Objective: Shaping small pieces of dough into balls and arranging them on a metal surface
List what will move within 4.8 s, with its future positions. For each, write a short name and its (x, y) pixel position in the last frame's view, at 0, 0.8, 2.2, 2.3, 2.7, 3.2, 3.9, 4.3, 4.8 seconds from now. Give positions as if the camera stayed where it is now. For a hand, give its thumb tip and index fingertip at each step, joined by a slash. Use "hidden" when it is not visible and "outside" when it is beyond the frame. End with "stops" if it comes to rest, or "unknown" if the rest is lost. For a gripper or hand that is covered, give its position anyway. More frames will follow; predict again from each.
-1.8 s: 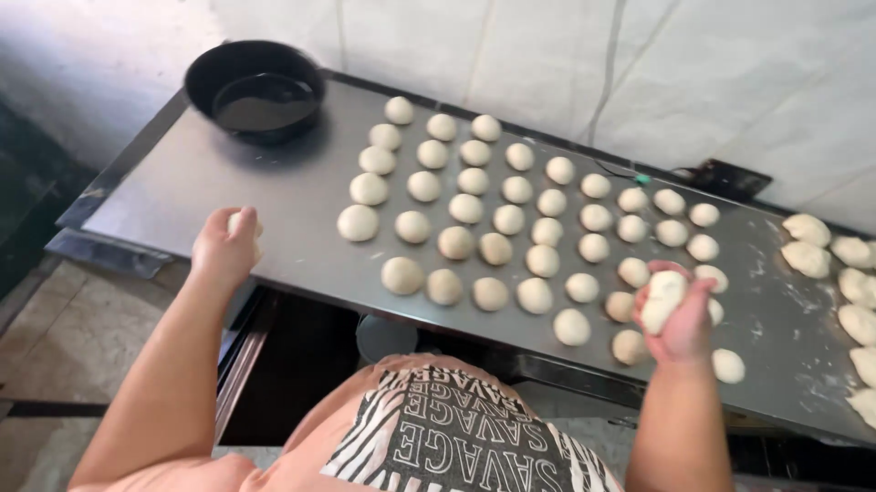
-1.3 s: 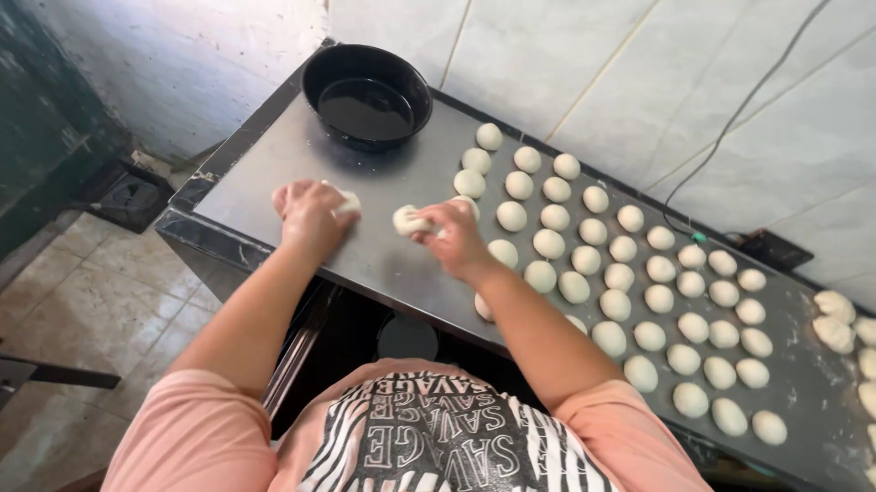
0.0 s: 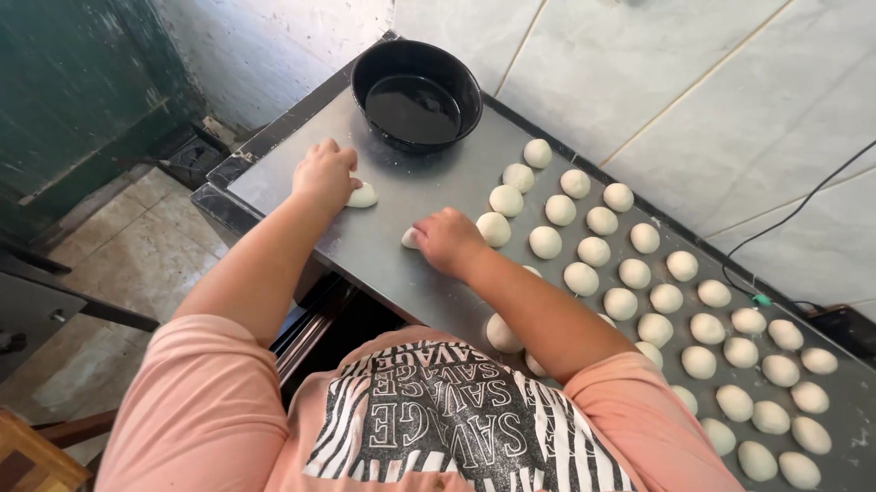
small dough ball: (360, 195) (346, 200) (357, 227) (357, 229) hidden hidden (332, 220) (329, 207) (326, 192)
small dough ball: (412, 238) (417, 221) (409, 252) (407, 224) hidden hidden (397, 249) (393, 233) (388, 215)
left hand: (359, 188)/(354, 176) (336, 200)/(356, 168) (359, 260)/(365, 225) (355, 238)/(357, 219) (355, 241)/(365, 217) (355, 208)/(364, 182) (327, 237)/(335, 208) (357, 203)/(357, 177) (353, 188)/(330, 162)
right hand: (414, 239)/(420, 233) (408, 232)/(416, 212) (416, 262)/(404, 237) (407, 236)/(410, 211) (397, 259)/(392, 242) (367, 232)/(376, 218) (399, 253)/(395, 239) (375, 216)/(383, 199) (366, 208)/(384, 190)

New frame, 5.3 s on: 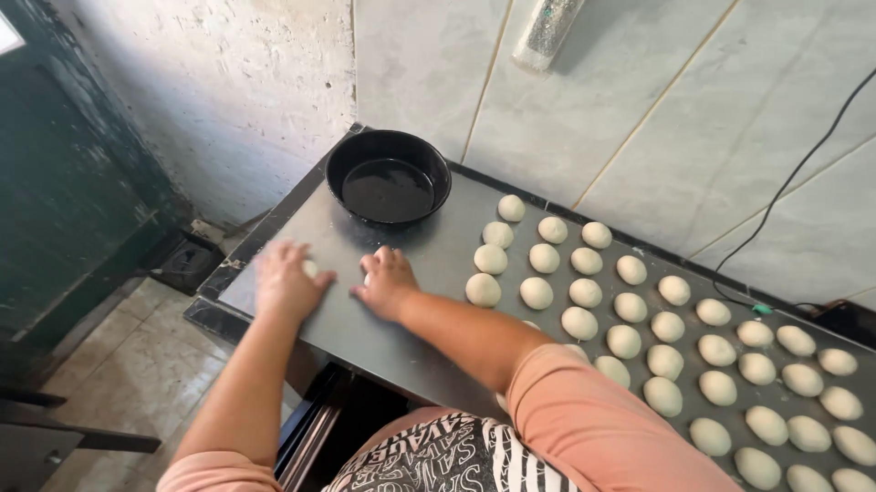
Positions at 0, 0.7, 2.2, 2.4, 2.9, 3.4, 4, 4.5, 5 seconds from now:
small dough ball: (308, 269) hidden hidden hidden hidden (311, 271) (335, 306) stops
small dough ball: (370, 277) hidden (362, 280) hidden hidden hidden (387, 335) (377, 322) (375, 328)
left hand: (333, 279)/(310, 252) (342, 325)/(348, 298) (339, 275)/(322, 255) (344, 292)/(348, 275) (339, 266)/(326, 248) (334, 277)/(307, 256) (343, 319)/(336, 294) (331, 337)/(344, 302) (353, 280)/(345, 256)
right hand: (357, 296)/(370, 272) (377, 331)/(375, 320) (357, 296)/(363, 267) (356, 314)/(353, 294) (349, 293)/(355, 259) (357, 303)/(363, 266) (382, 349)/(379, 322) (377, 349)/(369, 311) (356, 293)/(354, 263)

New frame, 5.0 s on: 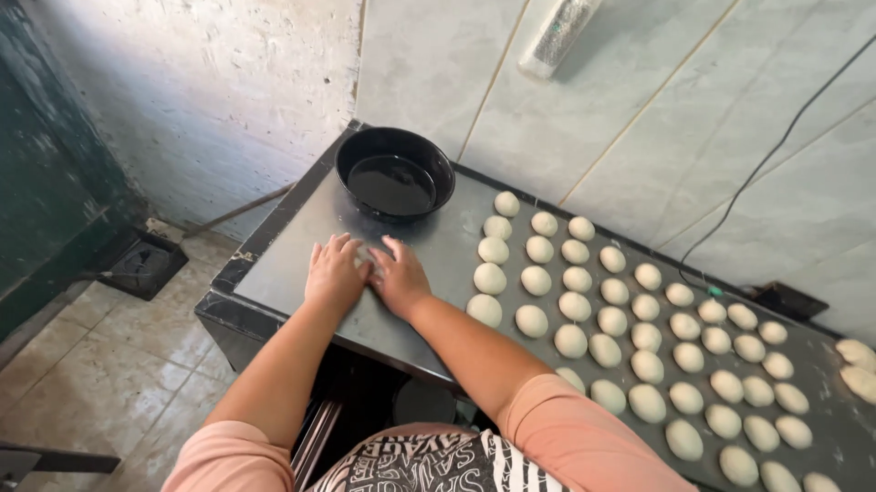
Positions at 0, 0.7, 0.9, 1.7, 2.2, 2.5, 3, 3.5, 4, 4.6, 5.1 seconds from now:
small dough ball: (354, 296) (352, 288) (348, 290) (590, 315) (840, 441) (821, 449) (838, 461) stops
small dough ball: (393, 312) (391, 319) (422, 344) outside outside outside stops
small dough piece: hidden outside outside outside outside outside outside outside outside outside (479, 309)
small dough piece: hidden outside outside outside outside outside outside outside (823, 407) (467, 331) (360, 281)
left hand: (370, 267)/(361, 243) (370, 302)/(354, 260) (363, 300)/(353, 270) (611, 348)/(611, 309) (826, 452)/(839, 429) (802, 453)/(820, 452) (834, 401)/(820, 379) outside (846, 426)/(825, 405) (491, 315)/(477, 323) (369, 296)/(350, 259)
right hand: (371, 279)/(371, 250) (392, 329)/(386, 306) (420, 361)/(418, 326) outside outside/(854, 484) outside outside outside outside outside (484, 319)/(495, 292)

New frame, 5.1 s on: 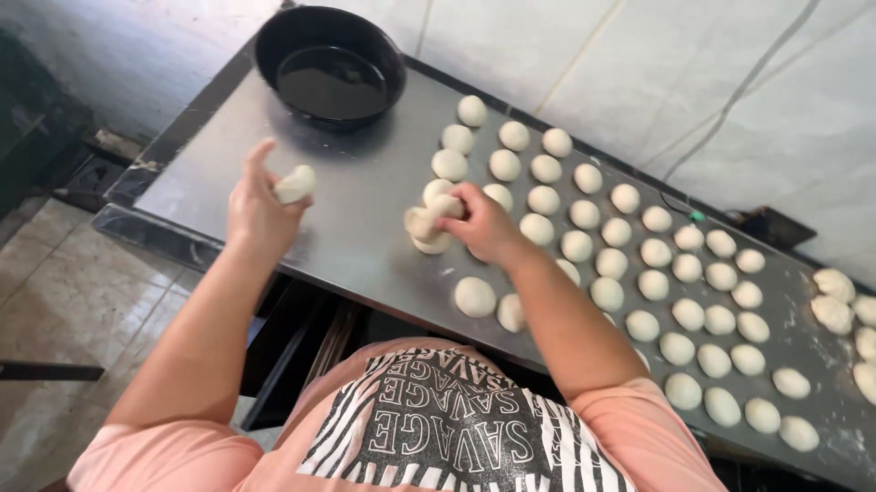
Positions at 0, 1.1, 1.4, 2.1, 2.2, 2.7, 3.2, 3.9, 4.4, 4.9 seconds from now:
small dough piece: (431, 219) (354, 241) (335, 209) (332, 203) (332, 203) (330, 199) (339, 211) (351, 229) hidden hidden
small dough piece: (294, 184) (306, 221) (278, 184) (294, 163) (301, 193) hidden hidden (291, 196) hidden hidden
left hand: (305, 202)/(277, 157) (298, 244)/(306, 201) (261, 197)/(269, 179) (285, 156)/(298, 155) (288, 189)/(313, 186) (291, 188)/(285, 148) (307, 181)/(293, 153) (284, 226)/(297, 196) (280, 233)/(296, 209) (281, 230)/(301, 201)
right hand: (434, 230)/(449, 200) (343, 250)/(358, 230) (318, 217)/(326, 202) (301, 249)/(308, 226) (331, 264)/(321, 236) (332, 221)/(331, 194) (320, 206)/(329, 185) (361, 243)/(351, 218) (356, 248)/(340, 224) (328, 238)/(334, 224)

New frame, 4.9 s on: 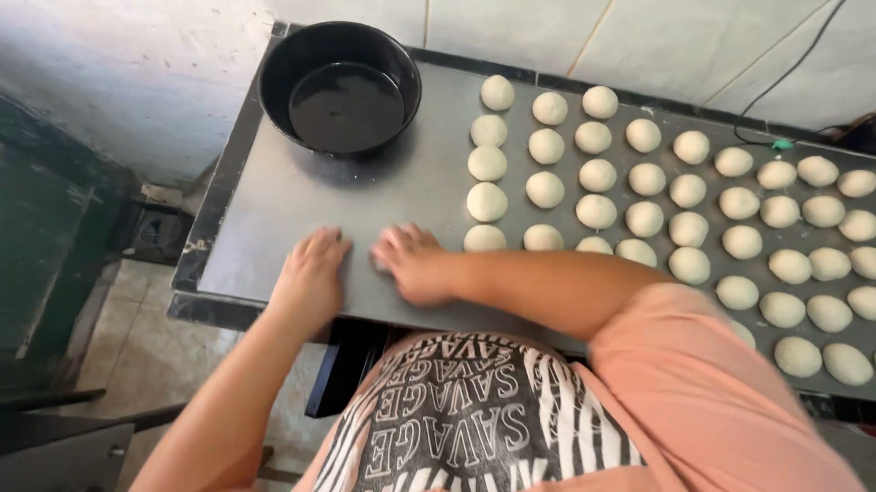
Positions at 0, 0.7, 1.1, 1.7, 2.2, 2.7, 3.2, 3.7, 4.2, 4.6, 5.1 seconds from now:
small dough piece: hidden (404, 245) (400, 279) (413, 266) (395, 266) (379, 251) (370, 233) (358, 229) (354, 218) (377, 234) (389, 234)
small dough piece: hidden (310, 268) (325, 279) (323, 285) (327, 273) (344, 260) (341, 239) (335, 233) (322, 231) (311, 230) (307, 244)
left hand: (336, 283)/(347, 249) (325, 277)/(313, 255) (323, 294)/(331, 263) (325, 291)/(327, 263) (329, 288)/(336, 260) (350, 274)/(354, 242) (341, 252)/(348, 229) (347, 249)/(343, 216) (345, 235)/(332, 205) (334, 238)/(304, 217) (327, 260)/(305, 238)
right hand: (383, 282)/(385, 266) (404, 264)/(393, 231) (413, 284)/(394, 275) (425, 276)/(404, 248) (407, 284)/(386, 255) (392, 272)/(375, 241) (382, 257)/(369, 227) (356, 248)/(351, 217) (352, 241)/(352, 201) (378, 255)/(366, 215) (392, 258)/(382, 224)

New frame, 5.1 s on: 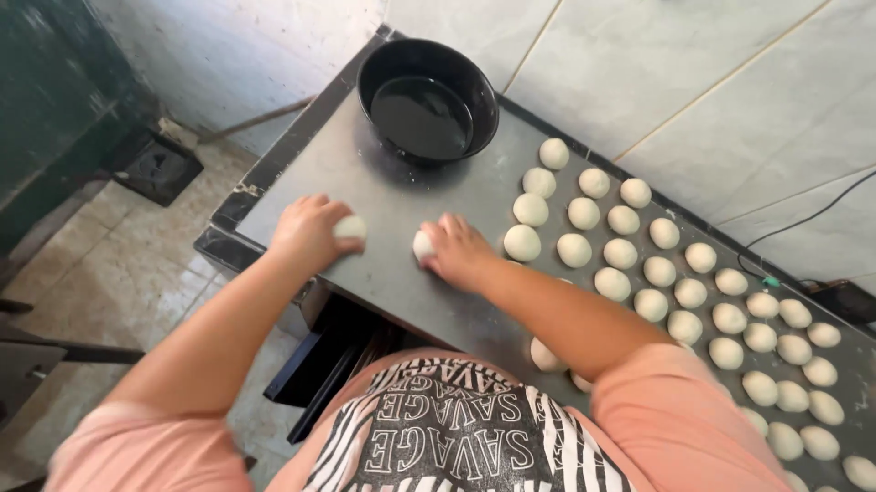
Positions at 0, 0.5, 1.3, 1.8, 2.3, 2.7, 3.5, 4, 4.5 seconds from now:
small dough piece: (424, 245) (433, 255) (391, 233) (404, 249) (417, 266) (426, 278) (695, 385) outside (855, 416)
small dough piece: (349, 228) (345, 249) (373, 209) (363, 210) (353, 211) (331, 246) (488, 349) (603, 424) (676, 436)
left hand: (363, 249)/(349, 222) (359, 266)/(354, 233) (379, 223)/(385, 195) (376, 233)/(377, 209) (367, 220)/(356, 197) (349, 254)/(341, 218) unknown
right hand: (419, 267)/(421, 233) (436, 279)/(434, 240) (370, 255)/(375, 213) (365, 267)/(385, 236) (377, 251)/(393, 224) (421, 292)/(432, 269) (697, 399)/(700, 358) outside (865, 410)/(866, 400)

